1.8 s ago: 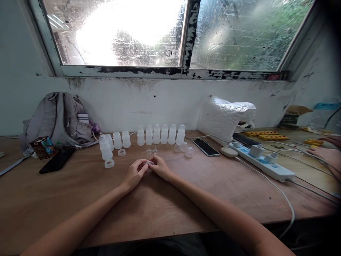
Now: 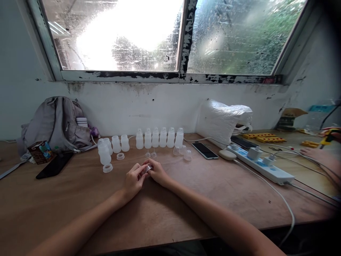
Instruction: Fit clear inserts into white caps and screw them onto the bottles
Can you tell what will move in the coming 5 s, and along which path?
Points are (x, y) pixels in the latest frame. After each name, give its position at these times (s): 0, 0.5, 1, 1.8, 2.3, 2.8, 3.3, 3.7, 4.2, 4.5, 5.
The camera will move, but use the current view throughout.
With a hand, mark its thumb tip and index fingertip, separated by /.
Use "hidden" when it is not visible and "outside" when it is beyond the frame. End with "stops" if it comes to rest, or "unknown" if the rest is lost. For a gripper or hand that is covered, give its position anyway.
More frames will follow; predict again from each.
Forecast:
white screw collar ring: (148, 168) (143, 166) (156, 156) (160, 150) (154, 154) (155, 155) (157, 157) stops
clear nipple insert: (148, 169) (143, 168) (155, 155) (161, 149) (154, 151) (156, 151) (158, 152) stops
frosted baby bottle: (125, 144) (125, 144) (126, 145) (147, 164) (151, 169) (150, 171) (151, 173) stops
left hand: (146, 173)/(149, 166) (139, 168)/(142, 160) (128, 135)/(127, 134) (151, 161)/(146, 152) (156, 170)/(154, 169) (153, 168)/(154, 173) (154, 170)/(155, 175) stops
right hand: (148, 170)/(144, 167) (147, 171)/(142, 161) (156, 156)/(157, 151) (163, 148)/(160, 144) (159, 153)/(154, 147) (160, 153)/(156, 149) (161, 150)/(155, 148) (162, 153)/(156, 151) (162, 150)/(156, 149) (162, 152)/(157, 150) (162, 151)/(158, 151)

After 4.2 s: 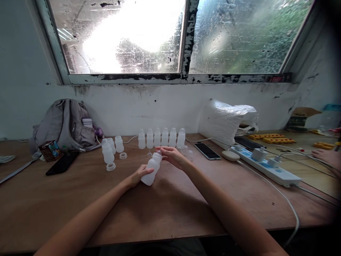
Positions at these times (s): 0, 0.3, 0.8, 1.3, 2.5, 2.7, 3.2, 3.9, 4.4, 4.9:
frosted baby bottle: (151, 171) (151, 172) (151, 172) (151, 173) (152, 170) (153, 169) (151, 165) (143, 161) (144, 160) (145, 163)
clear dome bottle cover: (178, 151) (178, 151) (178, 151) (178, 151) (178, 151) (178, 151) (178, 151) (177, 153) (171, 147) (165, 149)
left hand: (154, 168)/(155, 175) (154, 169)/(155, 175) (155, 169)/(156, 175) (155, 169)/(156, 175) (155, 168)/(158, 173) (157, 168)/(157, 171) (156, 168)/(151, 162) (146, 165)/(142, 157) (146, 164)/(143, 154) (147, 167)/(146, 156)
right hand: (163, 150)/(157, 149) (162, 151)/(158, 150) (163, 151)/(159, 151) (162, 152)/(160, 154) (158, 156)/(154, 155) (158, 156)/(153, 153) (156, 156)/(153, 151) (178, 150)/(176, 147) (173, 143)/(173, 142) (169, 143)/(168, 145)

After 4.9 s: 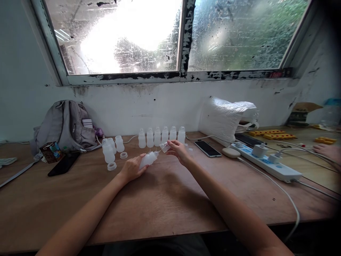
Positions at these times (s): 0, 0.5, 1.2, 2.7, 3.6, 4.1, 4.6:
white screw collar ring: (153, 156) (156, 155) (155, 157) (161, 169) (152, 148) hidden hidden
clear nipple insert: (157, 153) (159, 153) (158, 154) (165, 169) (154, 144) hidden hidden
frosted baby bottle: (145, 161) (148, 163) (147, 164) (151, 172) (147, 155) hidden hidden
clear dome bottle cover: (165, 147) (159, 153) (158, 155) (164, 169) (154, 145) hidden hidden
left hand: (148, 166)/(147, 155) (148, 166)/(148, 156) (148, 168)/(149, 157) (153, 174)/(155, 167) (149, 160)/(147, 155) unknown
right hand: (169, 142)/(168, 144) (162, 148)/(160, 150) (162, 148)/(160, 152) (159, 156)/(159, 164) (167, 148)/(167, 152) (166, 155)/(166, 154) (166, 156)/(165, 155)

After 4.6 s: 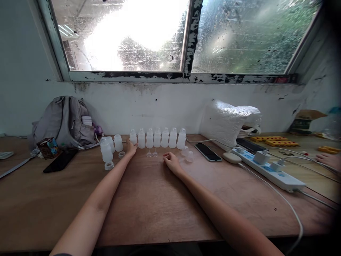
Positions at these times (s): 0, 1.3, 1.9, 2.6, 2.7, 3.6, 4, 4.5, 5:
white screw collar ring: (109, 166) (116, 165) (125, 166) (149, 161) (149, 161) (148, 164) stops
clear nipple insert: (155, 154) (152, 153) (149, 165) (152, 160) (151, 161) (150, 162) (150, 163) (150, 164) (150, 167)
right hand: (165, 158)/(164, 157) (154, 155)/(155, 154) (150, 166)/(150, 163) (157, 165)/(151, 158) (157, 166)/(150, 158) (154, 164)/(151, 161) (155, 165)/(150, 161) (152, 165)/(152, 164) (152, 162)/(151, 160)

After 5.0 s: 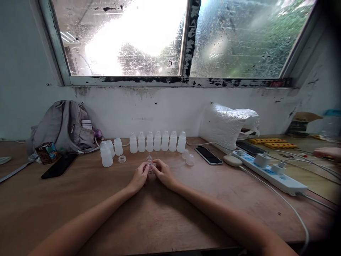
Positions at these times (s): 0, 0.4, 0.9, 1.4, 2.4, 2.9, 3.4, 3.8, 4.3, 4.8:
white screw collar ring: (150, 169) (151, 168) (151, 169) (152, 167) (153, 168) (151, 167) (151, 170) (150, 169) (148, 168) (159, 162)
clear nipple insert: (151, 171) (151, 171) (151, 171) (152, 169) (153, 170) (151, 169) (151, 173) (150, 171) (150, 170) (155, 161)
left hand: (150, 165)/(152, 164) (150, 164)/(151, 166) (151, 169)/(152, 168) (150, 171)/(153, 164) (151, 175)/(153, 167) (150, 168)/(151, 165) (150, 167)/(150, 167) (150, 167)/(150, 166) (148, 169)/(151, 165) (127, 140)/(126, 138)
right hand: (153, 165)/(151, 163) (152, 166)/(152, 165) (153, 167)/(153, 168) (153, 168)/(153, 165) (154, 168)/(155, 168) (153, 168)/(153, 167) (153, 168)/(152, 169) (152, 168)/(152, 168) (154, 164)/(152, 166) (163, 155)/(164, 162)

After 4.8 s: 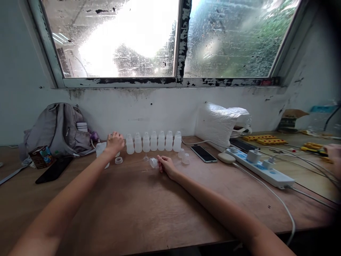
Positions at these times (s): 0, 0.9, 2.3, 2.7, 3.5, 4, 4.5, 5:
white screw collar ring: (155, 163) (155, 166) (159, 152) (159, 154) (158, 155) (155, 156) (159, 154) (159, 154)
clear nipple insert: (151, 161) (152, 165) (160, 148) (161, 150) (159, 150) (156, 152) (160, 151) (160, 151)
frosted baby bottle: (116, 149) (127, 149) (155, 165) (153, 164) (155, 168) (153, 166) (156, 171) (157, 171)
left hand: (123, 142)/(122, 140) (130, 141)/(129, 141) (158, 166)/(157, 160) (157, 165)/(155, 160) (158, 168)/(157, 162) (160, 169)/(157, 163) (162, 169)/(162, 167) (165, 171)/(165, 168)
right hand: (158, 156)/(160, 163) (157, 158)/(158, 162) (161, 145)/(159, 148) (161, 147)/(165, 150) (158, 153)/(157, 155) (155, 153)/(153, 154) stops

